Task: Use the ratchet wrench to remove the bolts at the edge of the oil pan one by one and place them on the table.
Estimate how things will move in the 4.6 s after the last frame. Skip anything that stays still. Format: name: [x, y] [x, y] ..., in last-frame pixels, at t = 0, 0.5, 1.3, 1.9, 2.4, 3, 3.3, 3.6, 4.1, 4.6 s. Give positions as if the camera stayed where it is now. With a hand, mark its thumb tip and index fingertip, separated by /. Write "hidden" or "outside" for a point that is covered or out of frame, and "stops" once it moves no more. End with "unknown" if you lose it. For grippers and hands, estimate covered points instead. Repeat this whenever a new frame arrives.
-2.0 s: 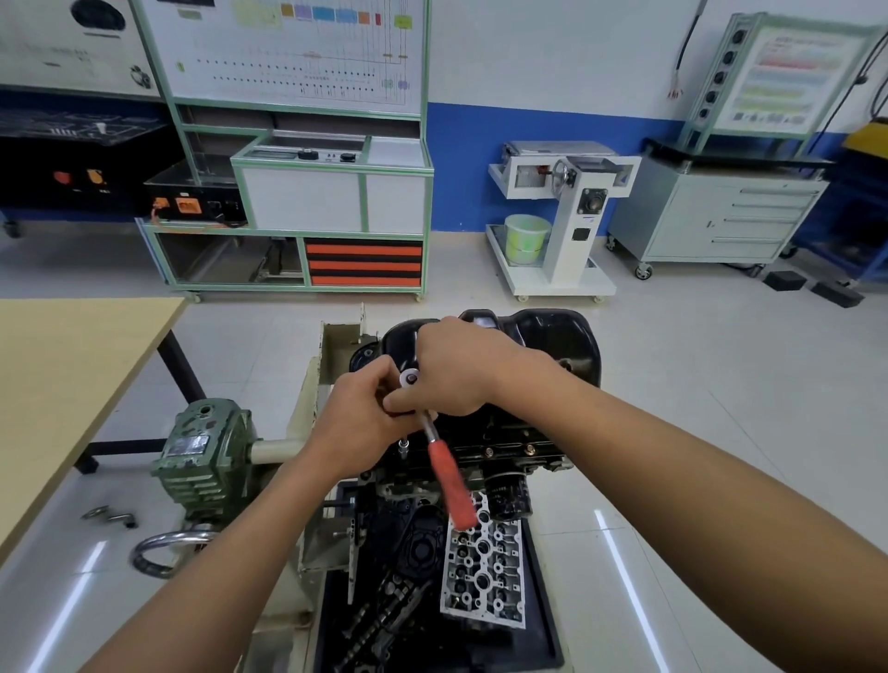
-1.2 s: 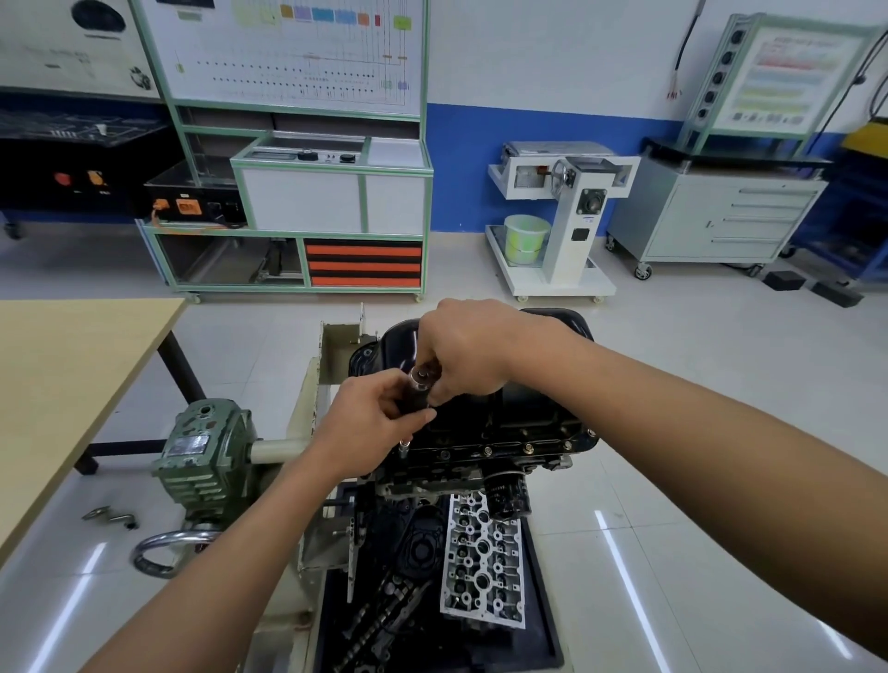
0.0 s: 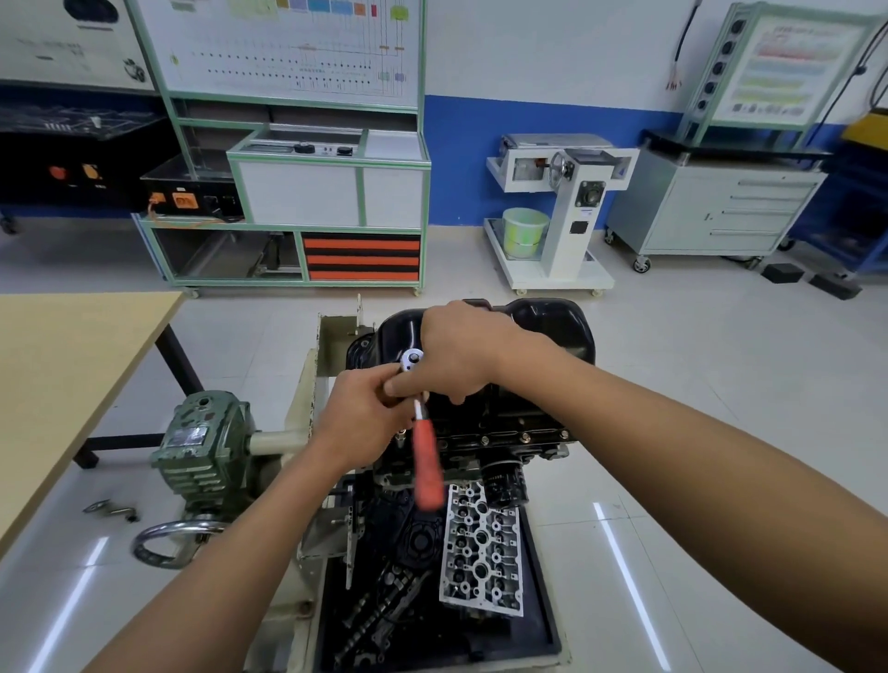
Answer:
red-handled ratchet wrench with socket extension: [420, 413] [418, 363] [461, 396] [406, 363] [430, 403] [406, 368] [413, 409] [446, 394] [407, 371] [400, 413]
left hand: [419, 395]/[417, 405] [421, 398]/[432, 381] [421, 388]/[394, 376] [413, 401]/[423, 390] [418, 393]/[418, 392] [411, 400]/[419, 393] [418, 398]/[420, 398] [414, 401]/[418, 390] [416, 403]/[420, 395] [424, 403]/[427, 394]
right hand: [388, 385]/[439, 381] [439, 354]/[411, 356] [401, 372]/[431, 356] [427, 361]/[407, 364] [385, 373]/[430, 369] [425, 358]/[409, 361] [381, 370]/[436, 378] [399, 378]/[432, 367] [430, 362]/[395, 371] [372, 371]/[423, 387]

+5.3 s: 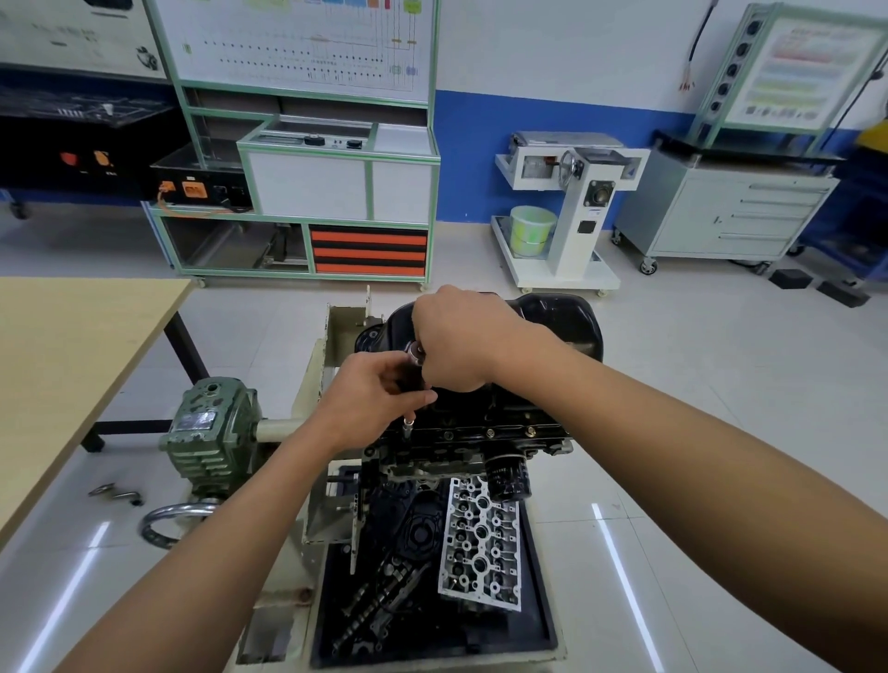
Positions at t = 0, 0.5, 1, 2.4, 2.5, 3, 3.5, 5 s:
red-handled ratchet wrench with socket extension: [415, 354] [431, 393] [412, 360] [497, 385] [447, 405] [433, 364] [487, 383] [422, 352]
right hand: [425, 354]/[434, 344] [400, 359]/[444, 373] [433, 354]/[385, 360] [432, 374]/[457, 363] [408, 379]/[458, 382] [453, 348]/[442, 345] [422, 368]/[459, 349] [445, 331]/[446, 329]

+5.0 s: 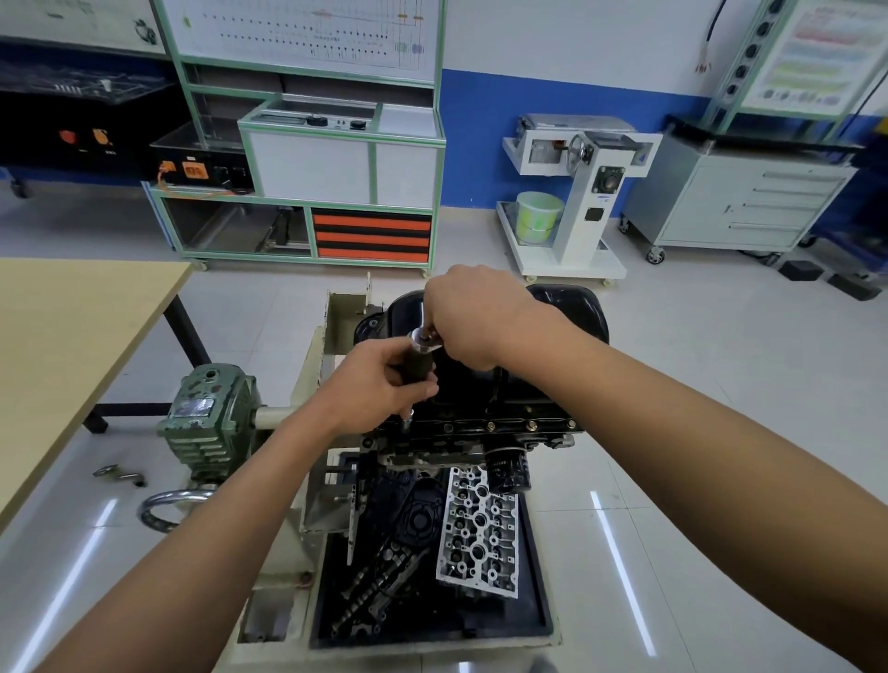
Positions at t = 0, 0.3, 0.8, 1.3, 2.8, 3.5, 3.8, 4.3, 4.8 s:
red-handled ratchet wrench with socket extension: [422, 344] [426, 339] [464, 377] [422, 358] [251, 292] outside outside [215, 243] [513, 321]
small metal oil pan bolt: hidden hidden hidden hidden [179, 386] outside outside outside hidden
left hand: [433, 386]/[436, 367] [427, 385]/[433, 372] [439, 375]/[423, 358] [415, 421]/[412, 421] [208, 394]/[199, 390] outside outside [210, 288]/[232, 255] [525, 359]/[522, 316]
right hand: [446, 323]/[447, 321] [437, 315]/[413, 320] [412, 365]/[447, 371] [437, 332]/[413, 336] [232, 298]/[293, 296] outside outside [177, 266]/[220, 268] [488, 336]/[505, 345]

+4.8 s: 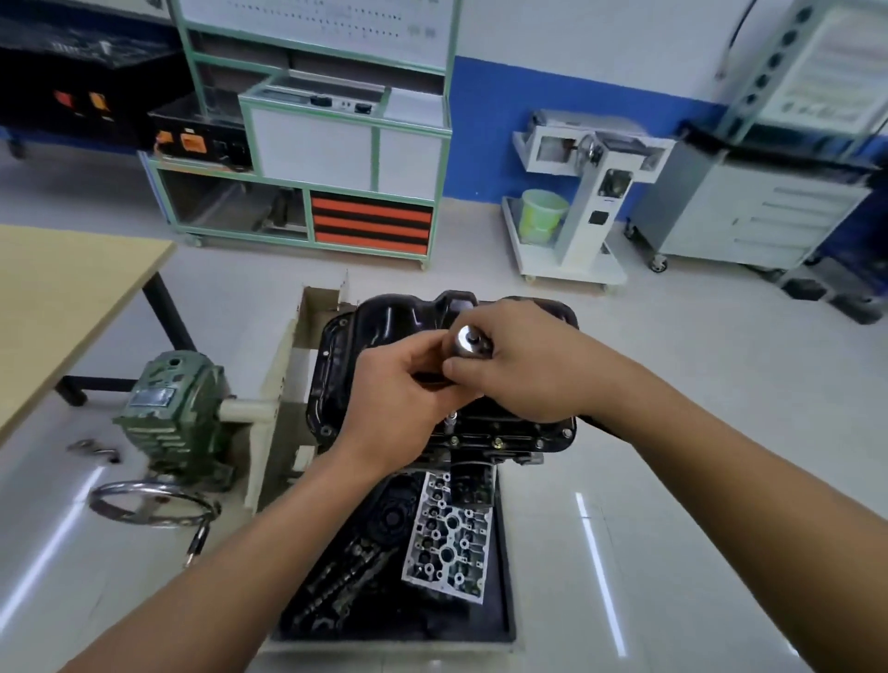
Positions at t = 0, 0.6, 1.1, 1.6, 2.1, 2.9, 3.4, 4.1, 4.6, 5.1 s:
red-handled ratchet wrench with socket extension: [472, 344] [488, 370] [489, 382] [478, 361] [504, 360] [528, 388] [527, 371] [534, 387] [526, 398] [523, 350]
left hand: [484, 386]/[481, 339] [489, 403]/[485, 385] [499, 411]/[484, 395] [481, 403]/[498, 402] [488, 398]/[496, 371] [498, 394]/[510, 370] [508, 397]/[505, 379] [495, 393]/[501, 369] [494, 391]/[494, 371] [494, 397]/[492, 382]
right hand: [443, 359]/[460, 371] [462, 388]/[466, 394] [459, 400]/[504, 375] [456, 351]/[493, 375] [535, 375]/[524, 356] [537, 423]/[549, 420] [563, 379]/[575, 360] [576, 412]/[588, 395] [552, 445]/[566, 420] [553, 316]/[555, 314]

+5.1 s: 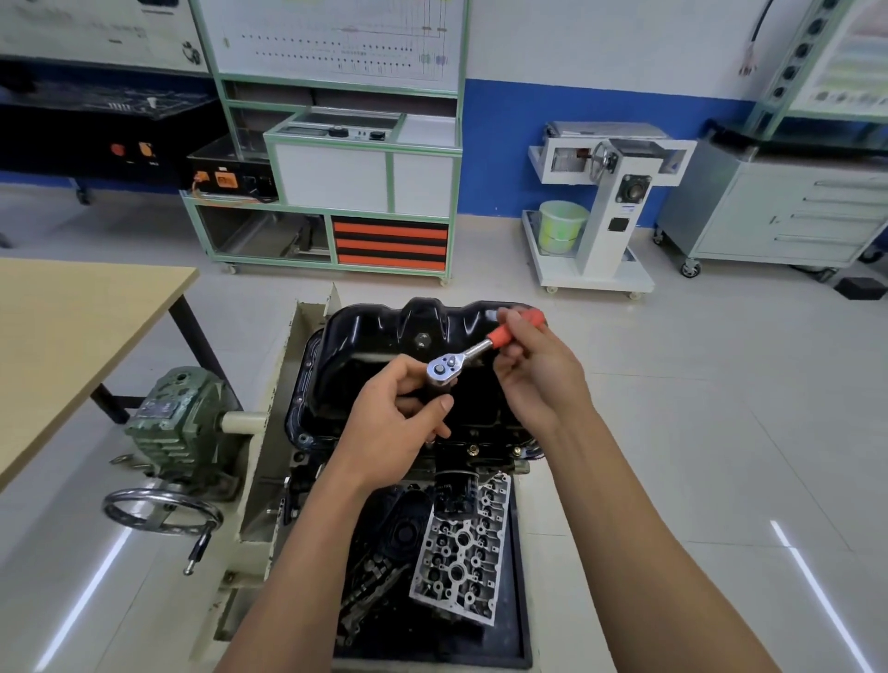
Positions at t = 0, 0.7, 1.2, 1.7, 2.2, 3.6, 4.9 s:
red-handled ratchet wrench with socket extension: [473, 351] [462, 410] [486, 362] [468, 349] [467, 413] [455, 400] [475, 389]
left hand: [446, 398]/[441, 383] [449, 393]/[440, 383] [461, 405]/[453, 388] [454, 411]/[460, 378] [448, 400]/[454, 372] stops
right hand: [502, 316]/[505, 314] [458, 479]/[499, 472] [519, 343]/[509, 334] [477, 313]/[469, 315] [468, 477]/[500, 465] [461, 455]/[496, 443] [509, 403]/[526, 406]

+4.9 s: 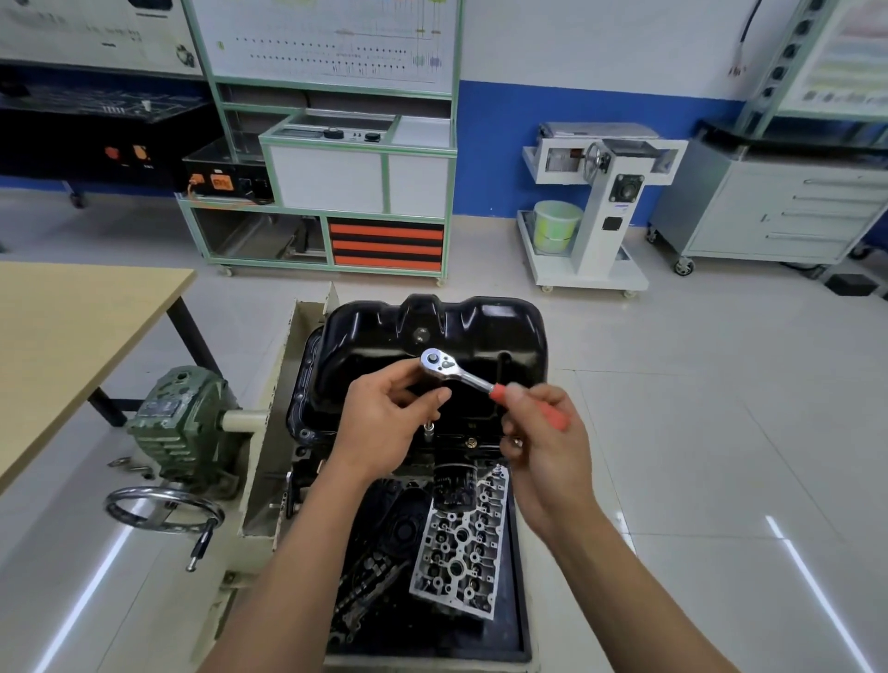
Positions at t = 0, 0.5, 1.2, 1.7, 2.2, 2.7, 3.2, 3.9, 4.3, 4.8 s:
red-handled ratchet wrench with socket extension: [473, 380] [476, 386] [424, 343] [494, 372] [489, 360] [406, 372] [487, 365] [470, 344] [414, 375] [485, 365]
left hand: [445, 392]/[448, 366] [450, 391]/[446, 374] [462, 397]/[464, 381] [465, 390]/[464, 365] [473, 408]/[465, 382] [472, 418]/[465, 412] [467, 393]/[460, 389] [466, 413]/[474, 392] [472, 412]/[473, 402] [461, 399]/[458, 389]
right hand: [506, 392]/[522, 395] [510, 405]/[520, 403] [389, 304]/[391, 321] [534, 369]/[523, 379] [510, 331]/[503, 348] [359, 339]/[355, 341] [526, 355]/[525, 366] [470, 307]/[477, 321] [362, 347]/[370, 367] [520, 358]/[518, 369]

